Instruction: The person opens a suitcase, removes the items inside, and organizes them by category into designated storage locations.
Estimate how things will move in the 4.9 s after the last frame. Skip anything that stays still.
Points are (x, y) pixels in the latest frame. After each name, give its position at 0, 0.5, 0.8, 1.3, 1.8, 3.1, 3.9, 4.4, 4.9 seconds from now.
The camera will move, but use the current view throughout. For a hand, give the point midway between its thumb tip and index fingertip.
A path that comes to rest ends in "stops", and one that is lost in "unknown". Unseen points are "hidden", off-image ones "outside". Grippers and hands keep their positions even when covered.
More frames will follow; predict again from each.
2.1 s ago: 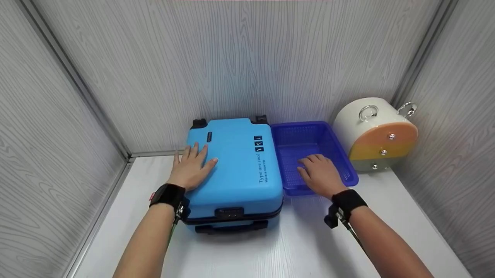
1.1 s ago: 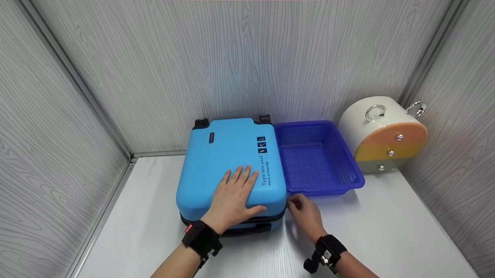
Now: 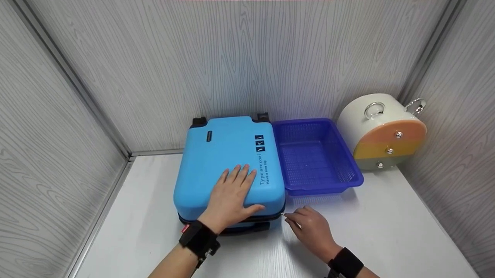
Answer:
right hand: (283, 214) (284, 214) (286, 216) (258, 226) (241, 229) (255, 189) stops

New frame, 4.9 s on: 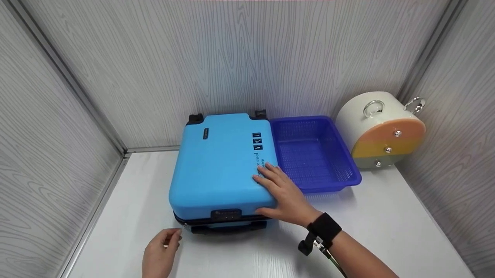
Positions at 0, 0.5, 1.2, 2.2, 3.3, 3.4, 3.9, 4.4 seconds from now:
light blue hard-shell suitcase: (227, 169) (227, 169) (227, 169) (227, 169) (226, 171) (226, 172) (220, 179) (210, 181)
left hand: (178, 227) (165, 219) (164, 197) (159, 172) (195, 191) (195, 194) (197, 204) (198, 211)

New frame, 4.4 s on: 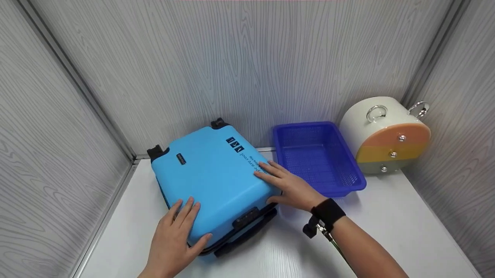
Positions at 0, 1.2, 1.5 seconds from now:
left hand: (203, 215) (152, 159) (156, 159)
right hand: (258, 184) (235, 203) (214, 223)

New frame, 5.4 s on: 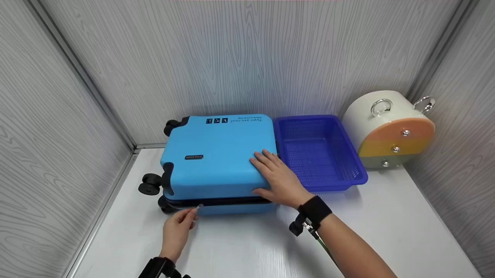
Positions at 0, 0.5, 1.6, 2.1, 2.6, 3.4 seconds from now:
left hand: (193, 205) (164, 204) (152, 189) (146, 160) (191, 172) (194, 181)

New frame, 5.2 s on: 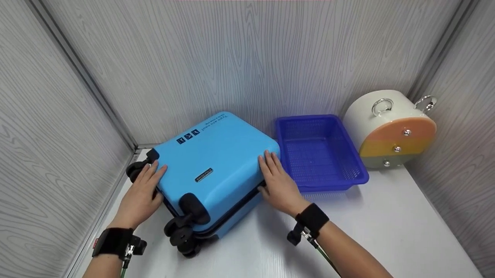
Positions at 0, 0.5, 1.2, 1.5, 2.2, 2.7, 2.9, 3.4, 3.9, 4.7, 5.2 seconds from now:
light blue hard-shell suitcase: (212, 173) (213, 172) (217, 163) (220, 162) stops
left hand: (160, 175) (163, 175) (194, 180) (208, 181) (253, 214) (258, 211) (254, 209) (252, 211) (256, 211) (253, 215) (243, 213)
right hand: (256, 168) (237, 191) (259, 157) (251, 156) (245, 163) (246, 167) stops

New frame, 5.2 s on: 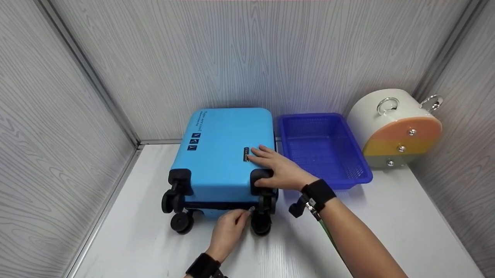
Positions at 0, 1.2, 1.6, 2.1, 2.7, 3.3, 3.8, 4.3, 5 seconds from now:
light blue hard-shell suitcase: (225, 160) (227, 161) (226, 160) (226, 161) (226, 161) (225, 160) (223, 159) (216, 156) (212, 159)
left hand: (245, 211) (165, 197) (169, 182) (163, 177) (204, 174) (205, 174) (202, 173) (199, 180) (172, 170)
right hand: (249, 165) (252, 166) (251, 166) (251, 166) (251, 166) (272, 165) (269, 162) (266, 143) (252, 178)

